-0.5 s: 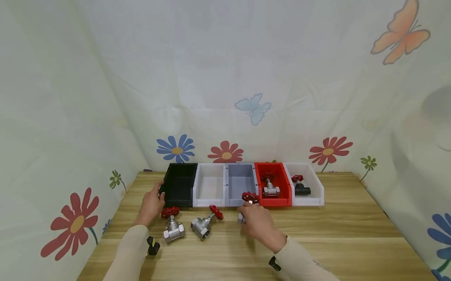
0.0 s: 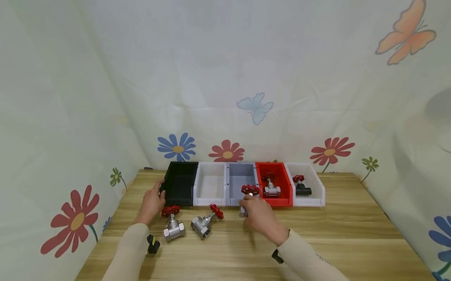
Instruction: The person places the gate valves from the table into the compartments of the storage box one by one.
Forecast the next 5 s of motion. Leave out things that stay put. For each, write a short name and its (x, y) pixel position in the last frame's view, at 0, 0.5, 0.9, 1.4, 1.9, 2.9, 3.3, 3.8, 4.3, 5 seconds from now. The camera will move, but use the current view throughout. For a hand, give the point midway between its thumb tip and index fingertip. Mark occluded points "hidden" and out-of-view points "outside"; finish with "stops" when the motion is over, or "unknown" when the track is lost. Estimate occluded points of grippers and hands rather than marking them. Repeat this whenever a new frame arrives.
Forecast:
silver gate valve with red handwheel: (247, 202) (247, 193) (246, 186) (244, 179) (242, 177) (241, 182) (241, 183) stops
right hand: (239, 210) (239, 200) (238, 192) (234, 186) (233, 183) (233, 186) (232, 188) (232, 188) (231, 188) (232, 184)

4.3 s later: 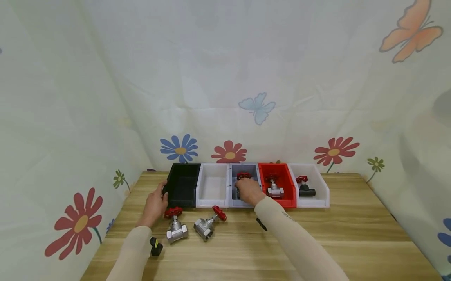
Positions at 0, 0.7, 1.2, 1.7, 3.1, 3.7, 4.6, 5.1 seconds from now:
right hand: (234, 189) (234, 185) (240, 183) (254, 180) (295, 183) (311, 182) (317, 185) (316, 185)

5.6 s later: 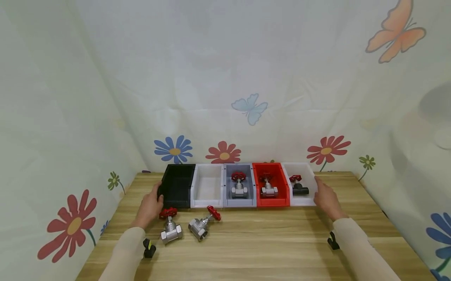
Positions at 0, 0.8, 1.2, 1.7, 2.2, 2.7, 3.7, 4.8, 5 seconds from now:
left hand: (159, 187) (164, 186) (173, 189) (181, 195) (190, 202) (198, 214) (205, 227) (205, 232) (202, 232)

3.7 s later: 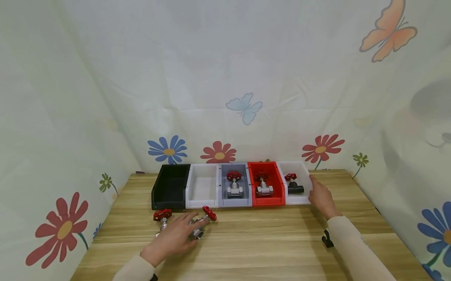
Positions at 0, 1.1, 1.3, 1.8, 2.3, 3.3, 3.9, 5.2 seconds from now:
silver gate valve with red handwheel: (199, 223) (200, 223) (200, 223) (199, 223) (200, 223) (197, 222) (196, 217) (197, 199)
left hand: (200, 228) (200, 233) (197, 233) (198, 232) (197, 233) (194, 233) (194, 227) (197, 211)

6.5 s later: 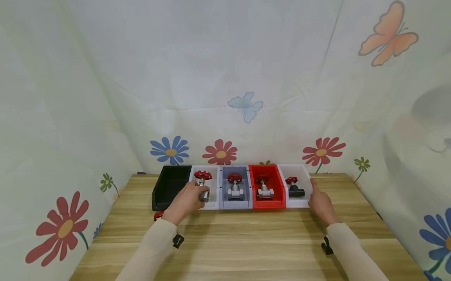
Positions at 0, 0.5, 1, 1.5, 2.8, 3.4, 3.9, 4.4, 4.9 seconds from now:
left hand: (203, 197) (204, 191) (206, 187) stops

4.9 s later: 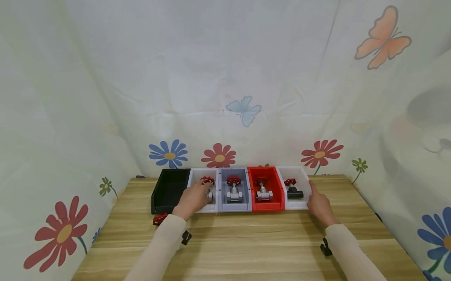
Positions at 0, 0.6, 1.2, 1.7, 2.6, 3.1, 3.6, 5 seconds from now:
silver gate valve with red handwheel: (159, 221) (159, 221) (159, 221) (159, 221) (159, 221) (159, 221) (164, 229) (166, 229)
left hand: (208, 190) (205, 190) (196, 200) (186, 211) (176, 226) (173, 230) (173, 235) (170, 237)

